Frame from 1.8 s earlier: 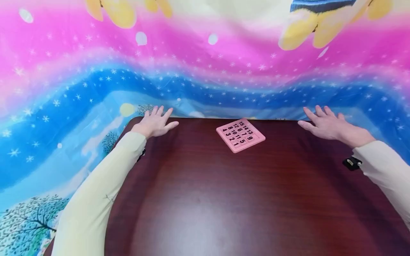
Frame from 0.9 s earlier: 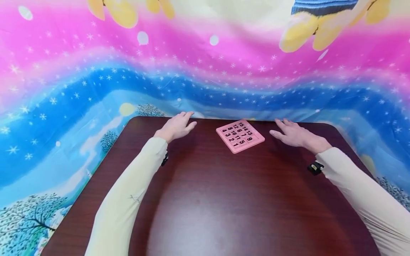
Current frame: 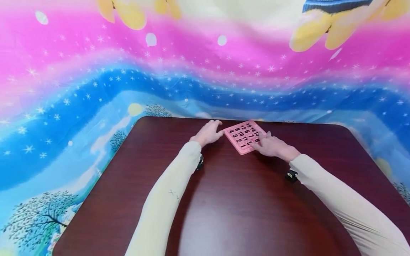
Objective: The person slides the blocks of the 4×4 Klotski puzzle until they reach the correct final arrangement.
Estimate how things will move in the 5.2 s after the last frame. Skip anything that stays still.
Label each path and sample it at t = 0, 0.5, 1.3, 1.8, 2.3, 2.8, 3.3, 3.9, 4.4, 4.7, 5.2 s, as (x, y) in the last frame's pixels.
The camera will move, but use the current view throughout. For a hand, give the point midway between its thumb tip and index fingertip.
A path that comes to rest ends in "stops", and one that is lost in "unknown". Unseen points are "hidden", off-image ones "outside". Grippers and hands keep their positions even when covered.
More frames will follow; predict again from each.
pink sliding number puzzle: (247, 137) (248, 137) (247, 138) (244, 146) (245, 151) (243, 160) (240, 172) (238, 183) stops
left hand: (223, 127) (231, 131) (230, 135) (234, 137) (236, 145) (232, 167) (228, 181) (224, 187) unknown
right hand: (257, 139) (255, 144) (253, 145) (256, 149) (256, 151) (254, 160) (251, 173) (248, 183) (245, 184) (241, 186) (240, 186)

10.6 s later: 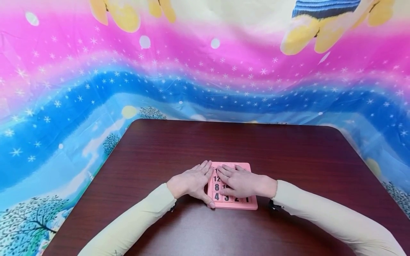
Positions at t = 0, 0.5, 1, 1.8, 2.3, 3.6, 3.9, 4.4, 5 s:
right hand: (220, 182) (231, 182) (225, 188) (221, 191) (220, 185) (220, 200) (219, 194) (220, 190) (221, 211)

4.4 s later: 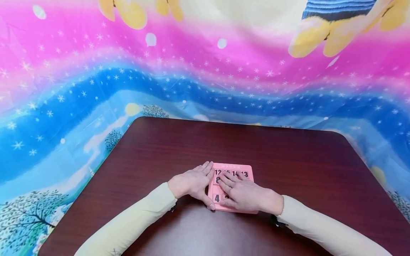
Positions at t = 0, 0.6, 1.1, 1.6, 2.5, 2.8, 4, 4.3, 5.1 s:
right hand: (221, 193) (222, 214) (222, 220) (223, 217) (228, 209) (233, 214) (224, 215) (232, 212) (241, 216)

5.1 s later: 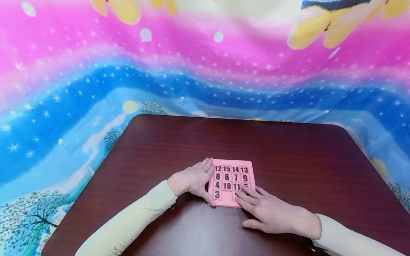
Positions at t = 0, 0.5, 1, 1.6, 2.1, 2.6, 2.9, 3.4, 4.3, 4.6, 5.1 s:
right hand: (241, 212) (232, 212) (233, 210) (257, 212) (254, 214) (246, 213) (250, 201) (249, 198) (251, 203) (251, 208) (249, 199)

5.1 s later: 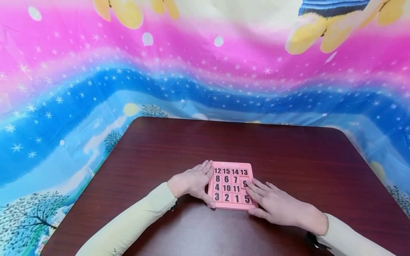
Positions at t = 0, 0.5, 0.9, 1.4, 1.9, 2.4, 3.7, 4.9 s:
right hand: (249, 201) (246, 193) (247, 197) (247, 198) (244, 183) (245, 188) (234, 183) (239, 181)

